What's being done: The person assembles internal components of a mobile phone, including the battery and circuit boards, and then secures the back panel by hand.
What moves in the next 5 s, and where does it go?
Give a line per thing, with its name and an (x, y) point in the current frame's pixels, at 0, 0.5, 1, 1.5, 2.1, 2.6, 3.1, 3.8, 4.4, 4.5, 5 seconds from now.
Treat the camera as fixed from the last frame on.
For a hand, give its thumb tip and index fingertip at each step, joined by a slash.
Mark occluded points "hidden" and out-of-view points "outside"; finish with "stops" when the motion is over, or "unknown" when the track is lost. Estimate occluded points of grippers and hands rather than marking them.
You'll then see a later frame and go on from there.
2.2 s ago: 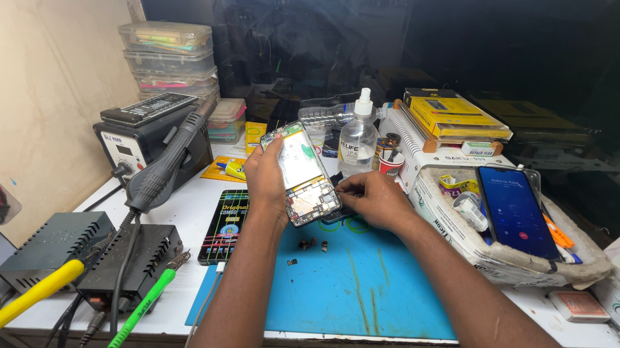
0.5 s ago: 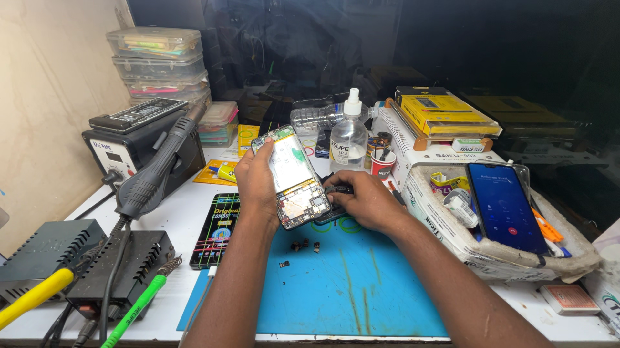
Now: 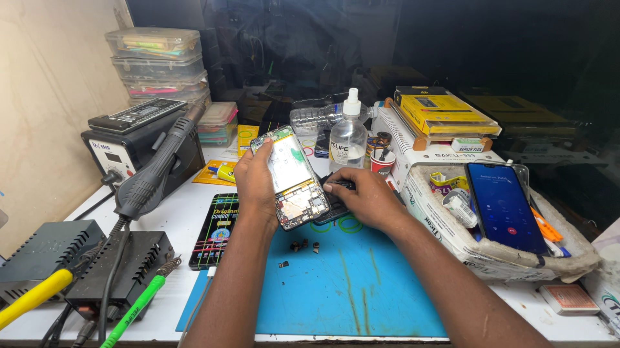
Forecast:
opened smartphone with exposed battery and black screen: (291, 177) (292, 179) (292, 178) (310, 198) (316, 132) (309, 164) (313, 165) (318, 166) stops
left hand: (267, 141)/(276, 142) (271, 138)/(280, 143) (272, 138)/(279, 143) (311, 167)/(320, 166) (273, 127)/(309, 137) (324, 156)/(310, 155) (331, 173)/(290, 134) (340, 176)/(293, 133) stops
right hand: (327, 189)/(328, 186) (333, 194)/(335, 191) (333, 204)/(335, 193) (334, 180)/(320, 159) (334, 157)/(339, 152) (323, 179)/(327, 171) (335, 159)/(328, 145) (340, 160)/(332, 144) stops

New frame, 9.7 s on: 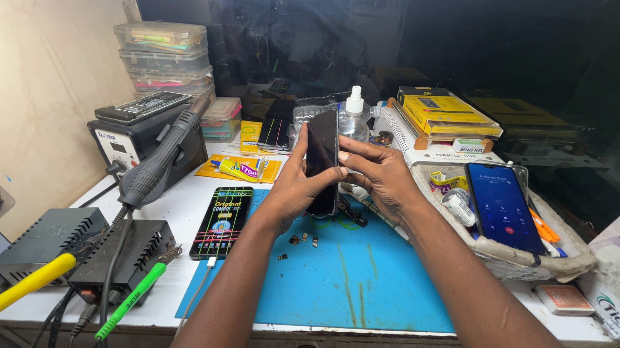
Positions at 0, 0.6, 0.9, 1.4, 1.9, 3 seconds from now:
right hand: (344, 156)/(337, 141) (345, 157)/(337, 142) (344, 157)/(337, 143) (345, 158)/(337, 141) (344, 157)/(337, 142) (368, 157)/(369, 127)

